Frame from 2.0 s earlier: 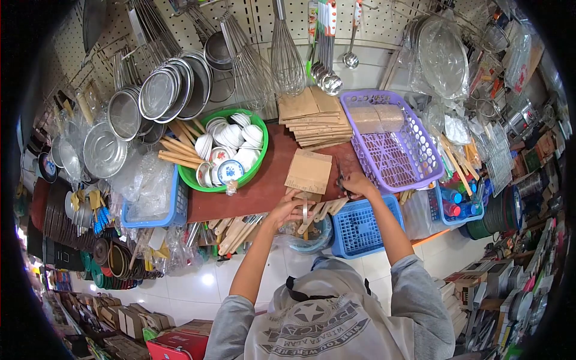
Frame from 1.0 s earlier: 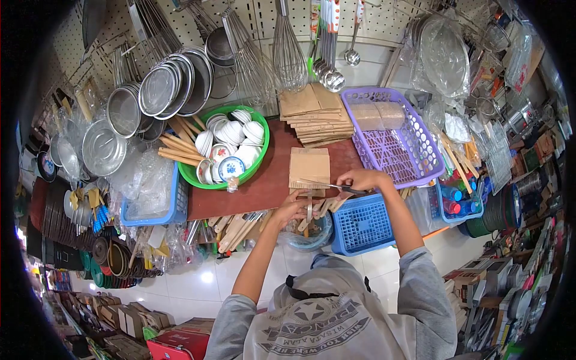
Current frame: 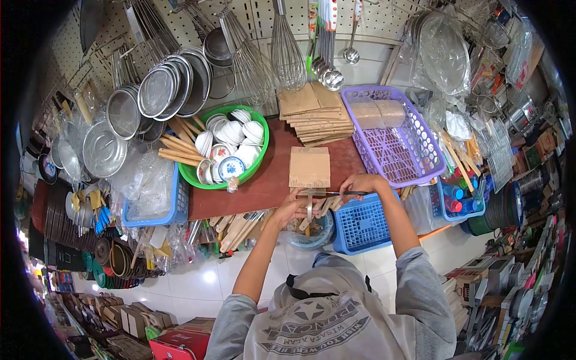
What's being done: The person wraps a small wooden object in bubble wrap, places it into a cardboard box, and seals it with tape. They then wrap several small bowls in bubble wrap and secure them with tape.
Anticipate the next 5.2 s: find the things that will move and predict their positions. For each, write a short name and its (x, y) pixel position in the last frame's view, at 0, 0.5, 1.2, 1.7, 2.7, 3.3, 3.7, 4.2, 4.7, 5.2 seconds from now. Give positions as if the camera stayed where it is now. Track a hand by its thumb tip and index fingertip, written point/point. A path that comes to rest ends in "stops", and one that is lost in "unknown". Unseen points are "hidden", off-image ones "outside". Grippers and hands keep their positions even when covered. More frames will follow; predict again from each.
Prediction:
black-handled scissors: (339, 193) (339, 192) (339, 193) (344, 172) hidden (358, 159) stops
roll of clear tape: (310, 209) (310, 209) (297, 219) (274, 182) stops
small cardboard box: (310, 169) (310, 169) (310, 169) (310, 169) (309, 163) (320, 158) (315, 160) (318, 160) stops
left hand: (311, 199)/(308, 187) (311, 199)/(308, 190) (300, 205)/(293, 198) (281, 186)/(277, 178) (295, 179)/(287, 163) (303, 166)/(294, 158) (306, 171)/(284, 158) (312, 170)/(287, 155) (310, 163)/(289, 152) (309, 160)/(292, 148)
right hand: (343, 203)/(344, 201) (341, 203)/(345, 201) (341, 200)/(341, 203) (339, 182)/(352, 171) (329, 170)/(329, 138) (333, 149)/(325, 135) (330, 152)/(321, 140) (336, 138)/(323, 143) (329, 154)/(325, 141) (329, 153)/(327, 139)

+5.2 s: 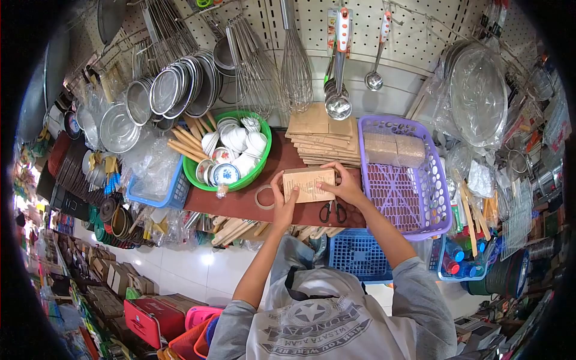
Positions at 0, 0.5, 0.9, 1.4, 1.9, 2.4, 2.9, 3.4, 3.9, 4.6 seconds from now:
small cardboard box: (309, 185) (308, 186) (309, 186) (312, 188) (315, 188) (305, 184) (296, 188) stops
left hand: (296, 187)/(283, 171) (299, 185)/(287, 170) (301, 185)/(287, 170) (304, 187)/(291, 172) (305, 187)/(294, 174) (297, 195)/(283, 175) (282, 208)/(284, 186) (282, 205)/(292, 193) (286, 211)/(284, 192) (284, 203)/(277, 179)
right hand: (318, 185)/(323, 169) (318, 185)/(323, 169) (317, 186)/(321, 164) (315, 191)/(317, 167) (320, 181)/(320, 166) (327, 169)/(327, 165) (306, 204)/(315, 177) (306, 209)/(311, 180) (309, 207)/(309, 180) (305, 190)/(310, 174)

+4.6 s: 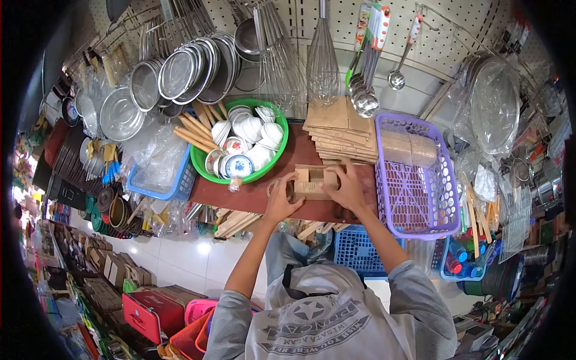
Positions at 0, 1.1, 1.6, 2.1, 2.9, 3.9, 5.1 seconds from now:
small cardboard box: (315, 183) (302, 174) stops
small blue-patterned bowl: (238, 167) (231, 160) (227, 159) (230, 159) (231, 158) hidden hidden
small green-patterned bowl: hidden hidden hidden (247, 158) (226, 146) (227, 157) hidden
small red-patterned bowl: hidden hidden hidden hidden hidden (250, 156) (223, 157)
left hand: (302, 198)/(295, 174) (216, 147)/(218, 139) (215, 151)/(221, 147) (220, 149)/(226, 148) (212, 142)/(228, 145) (221, 147)/(229, 145) (214, 144)/(229, 146)
right hand: (325, 186)/(330, 170) (232, 150)/(233, 143) (236, 146)/(238, 140) (253, 167)/(247, 150) (231, 156)/(229, 150) (251, 163)/(249, 148) (227, 174)/(214, 166)

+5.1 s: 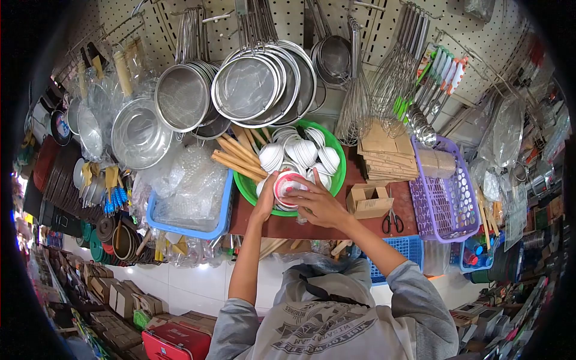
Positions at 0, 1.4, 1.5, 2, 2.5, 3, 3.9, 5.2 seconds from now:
small green-patterned bowl: hidden (316, 181) (314, 177) (294, 189) (292, 190) (332, 194) (368, 213) (364, 216)
left hand: (275, 172)/(287, 173) (277, 177)/(288, 175) (278, 177)/(289, 174) (278, 175)/(289, 178) (289, 184)/(291, 174) (330, 186)/(332, 179) (370, 205)/(368, 199) (367, 208)/(366, 206)
right hand: (301, 207)/(285, 200) (317, 185)/(313, 178) (322, 181)/(318, 175) (308, 205)/(300, 200) (306, 209)/(297, 206) (370, 183)/(366, 179) (380, 211)/(380, 206) (396, 210)/(396, 208)

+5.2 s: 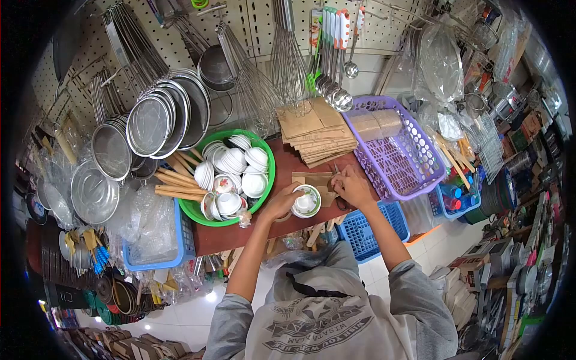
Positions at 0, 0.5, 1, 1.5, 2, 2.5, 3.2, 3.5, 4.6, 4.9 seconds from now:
small red-patterned bowl: hidden hidden hidden hidden hidden hidden hidden (293, 192) (302, 181) (305, 174)
small green-patterned bowl: (305, 201) (301, 206) (303, 212) (304, 202) (298, 196) (297, 193) (301, 189) (307, 182) (309, 189) (310, 191)
left hand: (304, 192)/(306, 191) (299, 197)/(301, 195) (303, 202)/(305, 197) (301, 192)/(305, 191) (292, 188)/(294, 183) (291, 188)/(288, 184) (297, 186)/(293, 183) (305, 190)/(294, 182) (298, 183)/(294, 171) (303, 176)/(298, 166)
right hand: (338, 185)/(338, 182) (329, 194)/(327, 181) (321, 204)/(321, 176) (323, 202)/(321, 175) (322, 204)/(321, 174) (317, 181)/(322, 173) (309, 183)/(314, 183) (317, 177)/(318, 179) (318, 191)/(322, 179) (315, 191)/(324, 176)

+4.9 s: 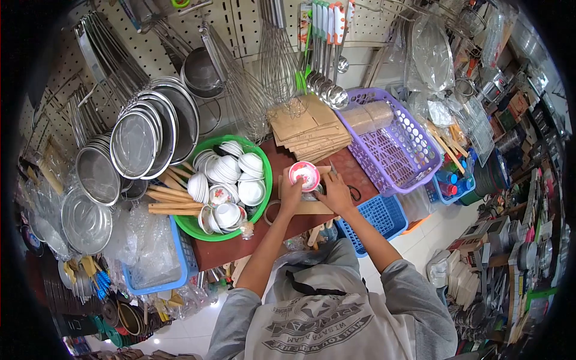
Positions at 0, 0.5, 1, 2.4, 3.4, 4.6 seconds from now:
small green-patterned bowl: hidden hidden hidden (294, 180) (301, 183) (315, 189)
small red-patterned bowl: (303, 176) (296, 179) (298, 181) (316, 186) hidden hidden
left hand: (301, 179)/(295, 168) (298, 181)/(293, 171) (300, 183)/(293, 174) (310, 189)/(287, 168) (315, 198)/(295, 169) (310, 196)/(286, 173)
right hand: (315, 192)/(322, 176) (318, 183)/(323, 176) (310, 177)/(314, 174) (325, 177)/(326, 173) (312, 178)/(315, 173) (321, 185)/(322, 180)

